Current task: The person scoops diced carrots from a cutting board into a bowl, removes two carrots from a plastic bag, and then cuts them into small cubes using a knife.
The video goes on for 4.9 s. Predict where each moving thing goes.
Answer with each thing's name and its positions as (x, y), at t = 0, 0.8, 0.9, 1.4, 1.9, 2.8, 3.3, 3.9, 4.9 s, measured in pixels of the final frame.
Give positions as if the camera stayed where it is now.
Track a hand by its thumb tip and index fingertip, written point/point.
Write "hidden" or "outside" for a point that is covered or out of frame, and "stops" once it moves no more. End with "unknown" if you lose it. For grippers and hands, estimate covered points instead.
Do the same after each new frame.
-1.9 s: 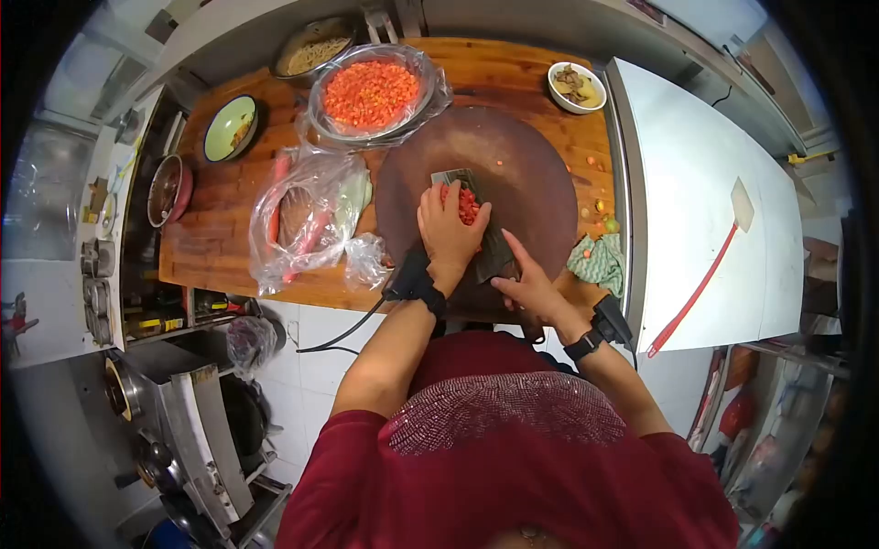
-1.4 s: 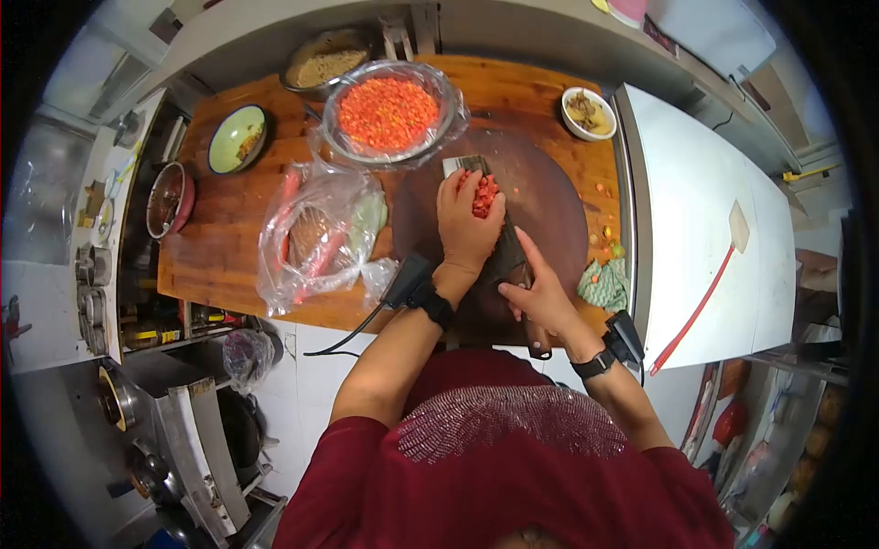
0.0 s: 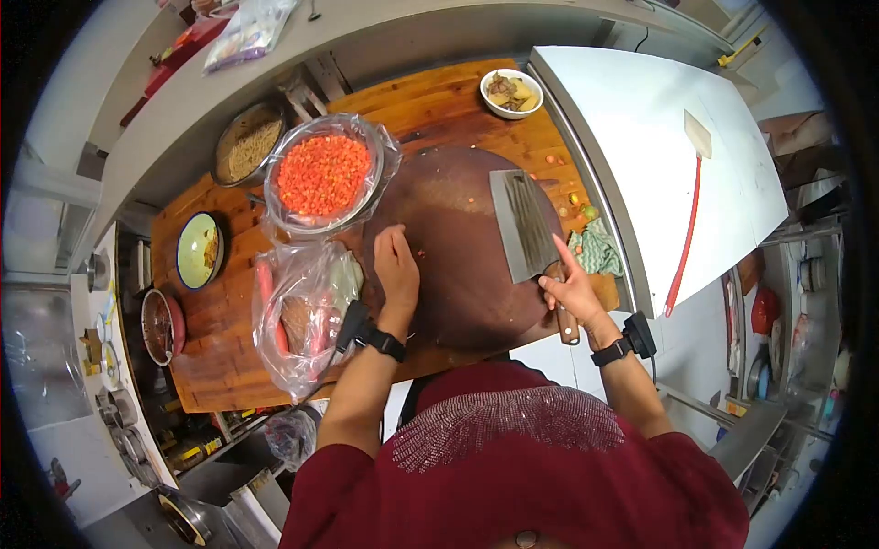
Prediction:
cleaver with wooden handle: (527, 236) (409, 210) (395, 207) (500, 248) (497, 244) (497, 240) (497, 248) (488, 233) (488, 233)
clear plastic bag: (305, 313) (305, 313) (305, 313) (310, 307) (314, 313) (314, 311) (297, 386) (529, 295) (487, 240)
long peeled carrot: (271, 306) (271, 306) (271, 306) (271, 306) (271, 306) (281, 299) (298, 298) (523, 343) (412, 329)
peeled carrot: (319, 334) (319, 334) (319, 334) (319, 334) (319, 334) (318, 309) (344, 416) (470, 412) (448, 391)
left hand: (399, 233)/(405, 230) (345, 150)/(347, 129) (322, 142)/(324, 123) (300, 319)/(301, 321) (310, 360)/(306, 347) (313, 348)/(310, 339) (380, 418)/(383, 405) (466, 426)/(465, 396) (408, 416)/(406, 392)
right hand: (540, 284)/(552, 236) (443, 278)/(435, 211) (430, 269)/(425, 203) (523, 295)/(525, 248) (521, 291)/(522, 246) (527, 277)/(530, 237) (533, 288)/(529, 254) (645, 228)/(641, 233) (566, 191)/(558, 196)

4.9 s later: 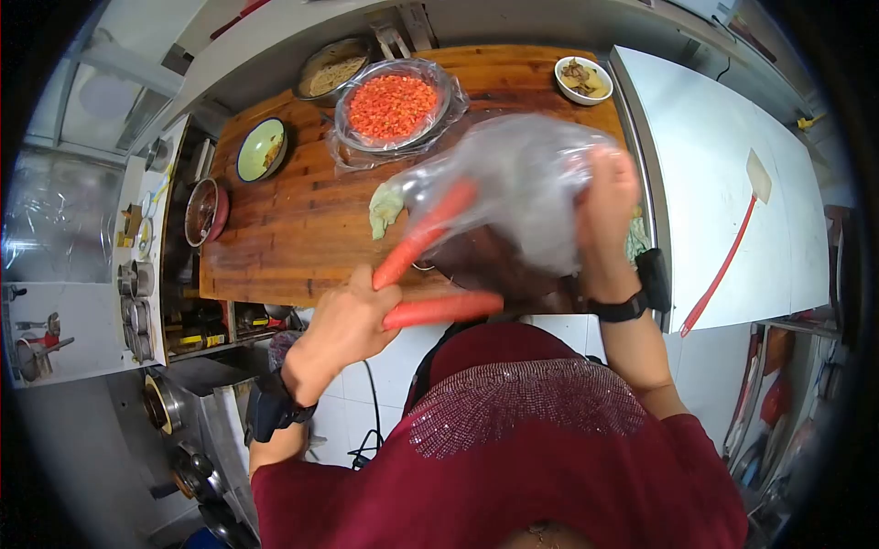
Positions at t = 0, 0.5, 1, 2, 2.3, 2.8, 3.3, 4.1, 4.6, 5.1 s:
cleaver with wooden handle: (527, 193) (527, 193) (527, 193) (527, 193) (527, 193) (527, 193) (530, 200) (541, 204) (515, 205) (555, 200)
clear plastic bag: (519, 185) (673, 180) (520, 274) (275, 367) (284, 360) (293, 358) stops
long peeled carrot: (423, 233) (303, 228) (325, 210) stops
peeled carrot: (439, 310) (325, 234) (354, 237) (354, 237) (354, 237) (354, 237) (359, 221) (476, 212) (475, 216) (450, 217)
left hand: (394, 319)/(399, 294) (336, 255)/(322, 255) (471, 320)/(439, 245) (267, 379)/(269, 378) (275, 367)/(269, 378) (277, 346)/(278, 343) (334, 264)/(345, 250) (481, 227)/(472, 210) (471, 232)/(464, 216) (465, 204)/(458, 204)
right hand: (596, 148)/(589, 152) (732, 236)/(727, 232) (480, 307)/(481, 307) (289, 343)/(296, 335) (288, 336)/(292, 329) (283, 311)/(283, 302) (518, 256)/(524, 227) (551, 275)/(562, 263) (536, 267)/(547, 260) (573, 260)/(580, 249)

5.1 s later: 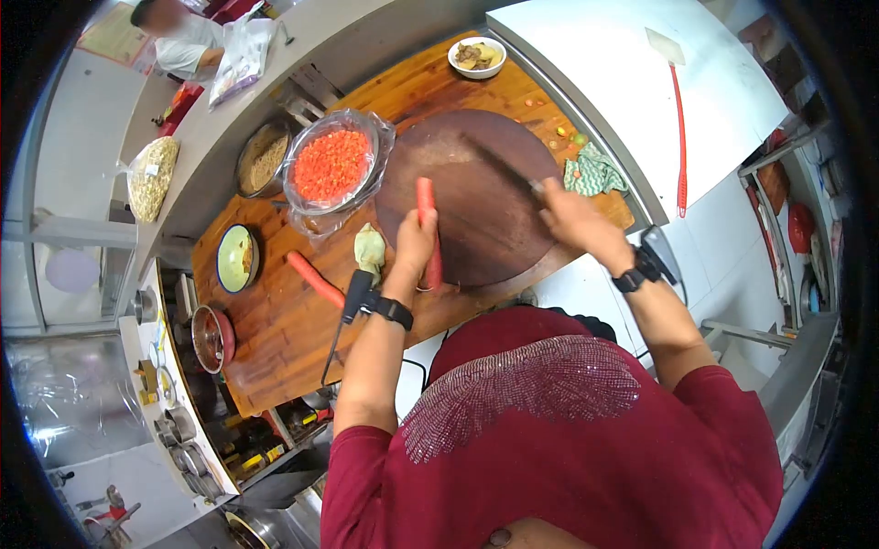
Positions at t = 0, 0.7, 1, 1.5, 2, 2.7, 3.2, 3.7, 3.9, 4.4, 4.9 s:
cleaver with wooden handle: (508, 167) (492, 172) (457, 184) (423, 191) (435, 188) (418, 208) (409, 197) (403, 203) (413, 207) (404, 208) (417, 217)
peeled carrot: (429, 233) (439, 200) (447, 198) (452, 209) (450, 219) stops
left hand: (435, 212)/(430, 217) (432, 225)/(418, 218) (431, 223)/(422, 205) (439, 228)/(429, 218) (449, 235)/(451, 216) (447, 228)/(445, 220) stops
right hand: (551, 207)/(551, 195) (540, 227)/(537, 200) (518, 237)/(497, 194) (499, 224)/(465, 187) (497, 212)/(493, 192) (499, 232)/(499, 217) (495, 222)/(492, 209) (480, 226)/(479, 217) (497, 231)/(495, 218) (482, 230)/(480, 222) (499, 233)/(497, 219)

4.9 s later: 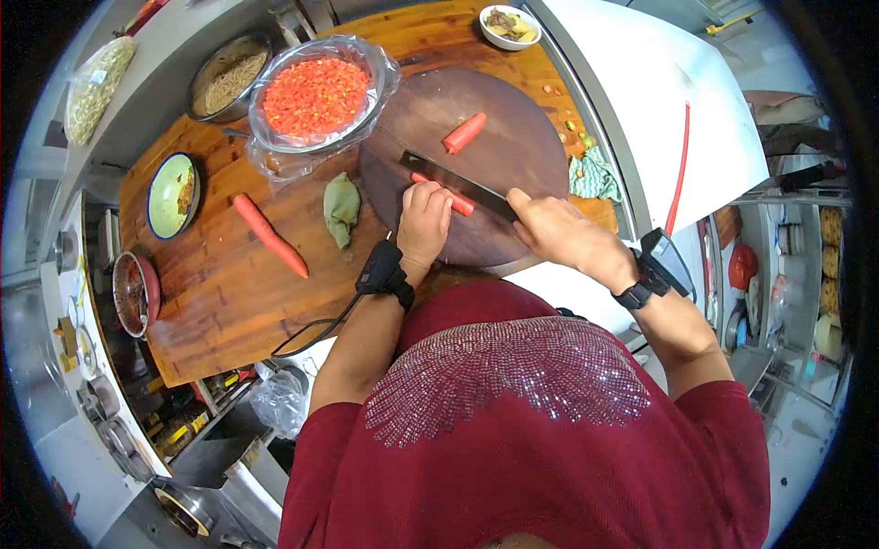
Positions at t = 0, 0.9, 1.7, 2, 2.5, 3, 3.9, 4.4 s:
cleaver with wooden handle: (464, 189) (439, 176) (470, 183) (465, 196) (458, 188) (454, 192) (428, 181) (460, 187)
right hand: (522, 223)/(525, 207) (497, 215)/(503, 199) (522, 222)/(528, 206) (516, 231)/(522, 216) (512, 224)/(520, 211) (513, 224)/(517, 209) (487, 206)/(486, 198) (517, 215)/(517, 203)

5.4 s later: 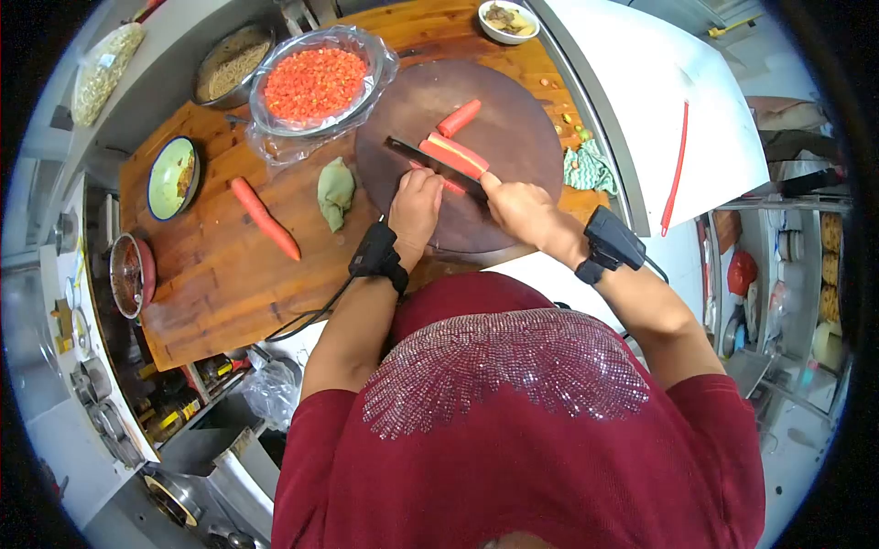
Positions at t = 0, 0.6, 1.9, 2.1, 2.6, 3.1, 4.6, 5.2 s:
cleaver with wooden handle: (439, 170) (462, 199) (448, 174) (445, 170) (432, 171) (455, 184) (432, 166) (459, 212)
peeled carrot: (441, 178) (465, 167) (437, 181) (436, 182) (433, 181) (433, 185) (433, 189) (459, 175)
left hand: (441, 188)/(441, 180) (454, 153)/(463, 143) (431, 194)/(433, 183) (431, 195)/(432, 183) (429, 190)/(429, 180) (429, 194)/(430, 185) (425, 197)/(427, 188) (457, 150)/(461, 147)
right hand: (501, 202)/(495, 192) (507, 226)/(498, 217) (503, 206)/(505, 197) (504, 208)/(509, 198) (491, 203)/(489, 196) (512, 215)/(514, 204) (494, 202)/(489, 189) (498, 231)/(494, 223)

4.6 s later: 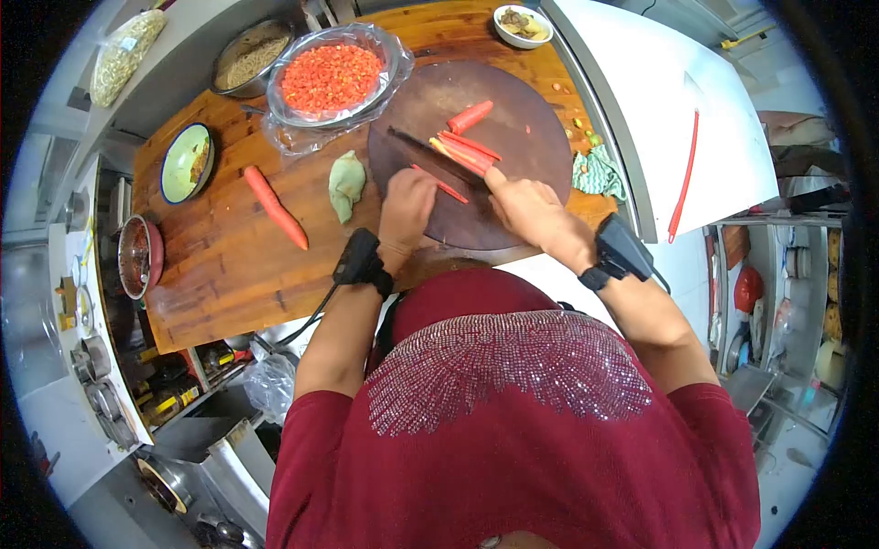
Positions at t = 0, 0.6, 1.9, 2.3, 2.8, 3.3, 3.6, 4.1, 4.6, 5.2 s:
cleaver with wooden handle: (442, 161) (466, 206) (466, 178) (457, 179) (464, 183) (466, 165) (489, 191) (543, 176) (493, 158) (481, 134)
peeled carrot: (442, 184) (468, 173) (453, 177) (451, 171) (452, 172) (468, 148) (472, 151) (474, 167) (463, 166) (469, 172)
left hand: (435, 191)/(436, 183) (468, 147)/(471, 145) (444, 195)/(445, 188) (444, 194)/(445, 188) (443, 196)/(444, 190) (451, 183)/(451, 176) (448, 176)/(450, 161) (470, 188)/(473, 148) (472, 183)/(450, 150) (458, 171)/(455, 161)
right hand: (502, 198)/(497, 186) (505, 228)/(501, 220) (528, 200)/(528, 189) (519, 209)/(514, 202) (520, 207)/(521, 198) (533, 209)/(517, 189) (547, 230)/(533, 207) (582, 225)/(574, 185) (534, 217)/(520, 170) (525, 178)/(504, 133)

